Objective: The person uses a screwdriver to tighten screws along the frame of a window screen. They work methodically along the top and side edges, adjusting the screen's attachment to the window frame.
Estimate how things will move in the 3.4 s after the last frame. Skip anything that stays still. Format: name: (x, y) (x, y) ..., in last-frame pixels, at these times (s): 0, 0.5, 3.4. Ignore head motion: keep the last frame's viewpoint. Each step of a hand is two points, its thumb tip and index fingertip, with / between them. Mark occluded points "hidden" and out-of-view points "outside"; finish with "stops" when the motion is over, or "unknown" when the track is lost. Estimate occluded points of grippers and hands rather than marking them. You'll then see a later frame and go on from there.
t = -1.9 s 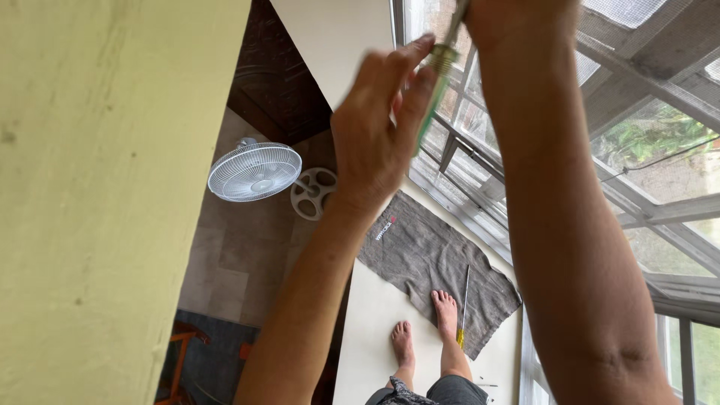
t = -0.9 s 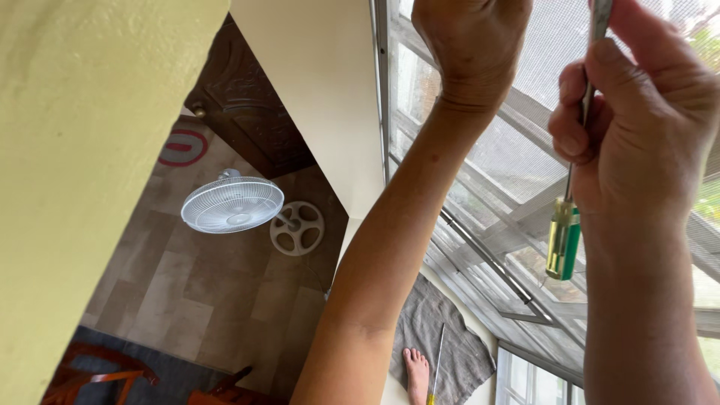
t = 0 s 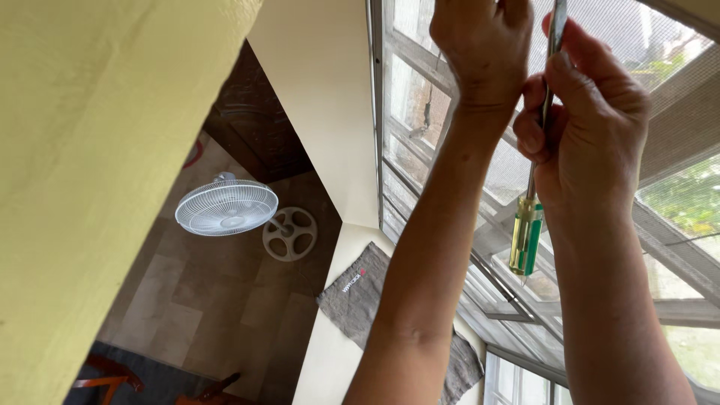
green-handled flathead screwdriver: (540, 141) (548, 153) outside
right hand: (563, 57)/(553, 30) (575, 64)/(564, 36) (646, 35)/(647, 28)

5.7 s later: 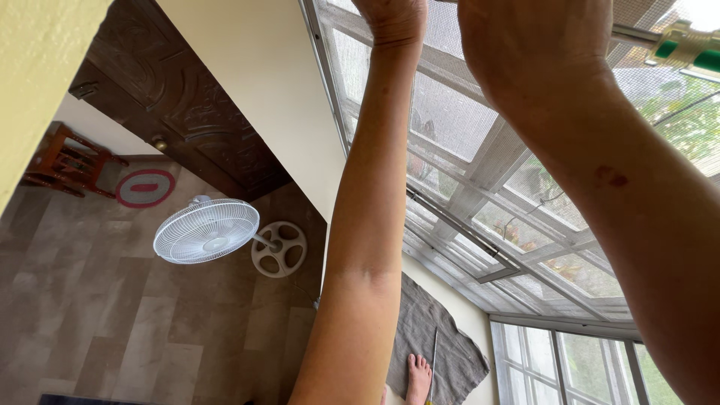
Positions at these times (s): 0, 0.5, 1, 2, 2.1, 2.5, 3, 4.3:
green-handled flathead screwdriver: (624, 34) (622, 39) (611, 94) outside outside outside outside (432, 234)
right hand: (493, 12)/outside (491, 20)/outside (489, 46)/(491, 9) outside outside outside outside (424, 227)/(424, 247)

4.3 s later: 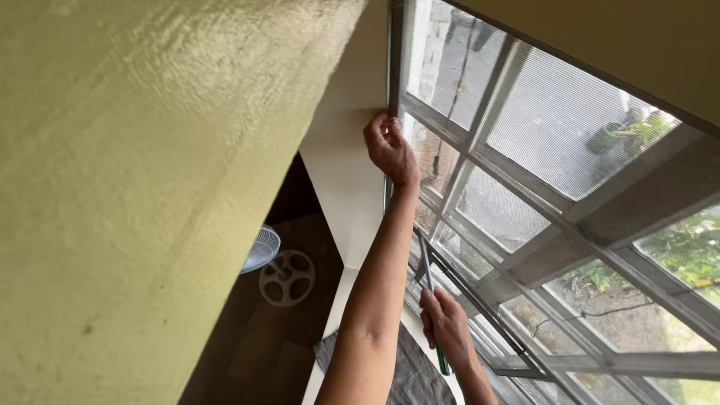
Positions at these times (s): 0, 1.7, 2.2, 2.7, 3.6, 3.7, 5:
green-handled flathead screwdriver: (433, 301) (383, 223) (379, 181) (382, 174) (397, 182) (390, 179) (373, 179)
left hand: (391, 119)/(386, 113) (370, 123)/(368, 86) unknown
right hand: (427, 292)/(422, 313) (387, 211)/(373, 215) (382, 187)/(368, 185) (389, 176)/(376, 167) (415, 163)/(442, 136) (411, 159)/(444, 131) (405, 163)/(382, 171)

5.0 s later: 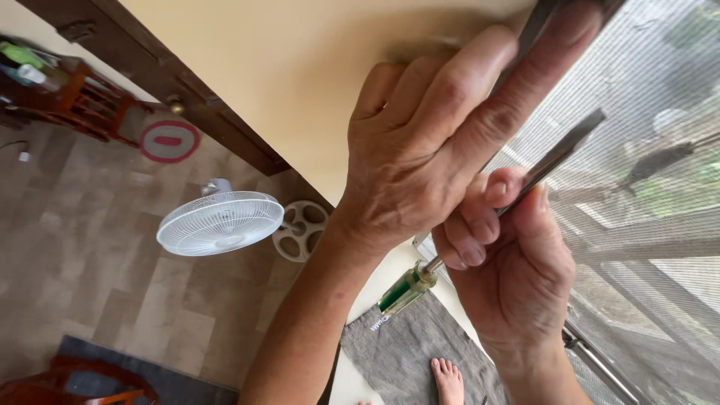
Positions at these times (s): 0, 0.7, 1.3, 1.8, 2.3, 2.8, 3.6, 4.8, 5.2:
green-handled flathead screwdriver: (484, 223) (496, 224) (491, 242) (464, 240) (429, 216) (436, 238) (423, 264) (459, 247) (516, 290)
small black screw: hidden (576, 48) (606, 64) (684, 73) stops
left hand: (510, 137)/(542, 62) (513, 137)/(516, 71) (497, 135)/(544, 76) (439, 313)/(405, 258) (359, 291)/(335, 256) (360, 307)/(339, 278) (346, 335)/(328, 328) (410, 313)/(403, 290) (435, 174)/(463, 137)
right hand: (547, 193)/(503, 212) (540, 176)/(497, 178) (549, 176)/(508, 182) (543, 170)/(504, 178) (547, 143)/(521, 130) (578, 147)/(560, 115) (568, 156)/(547, 141) (543, 167)/(503, 144) (586, 195)/(555, 157)

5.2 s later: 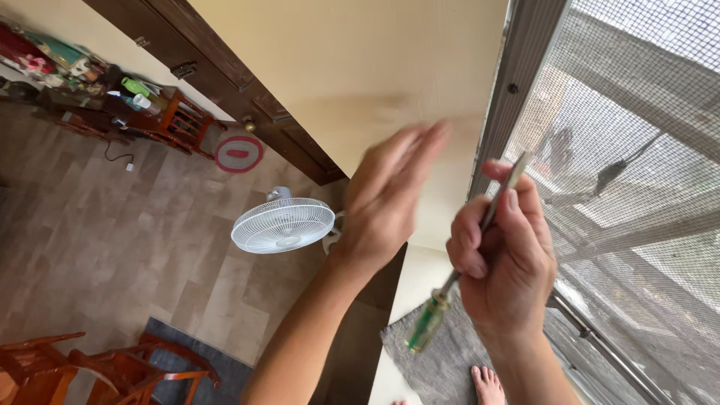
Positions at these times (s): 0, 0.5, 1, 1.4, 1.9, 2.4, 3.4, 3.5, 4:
green-handled flathead screwdriver: (469, 256) (499, 244) (511, 230) (497, 242) (678, 210) (688, 143) (481, 158) (477, 160) (476, 165)
small black screw: (513, 88) (504, 97) (495, 106) hidden hidden hidden (551, 54) stops
left hand: (416, 173)/(428, 145) (497, 112)/(490, 94) (485, 105)/(485, 93) (496, 33)/(500, 16) (521, 36)/(520, 29) (506, 55)/(517, 53) (448, 217)/(453, 192) (454, 218)/(460, 193) (456, 217)/(455, 190)
right hand: (518, 186)/(496, 159) (522, 185)/(501, 167) (515, 178)/(508, 152) (503, 189)/(495, 166) (646, 137)/(642, 125) (668, 98)/(655, 121) (522, 98)/(503, 78) (521, 89)/(501, 68) (522, 103)/(498, 86)

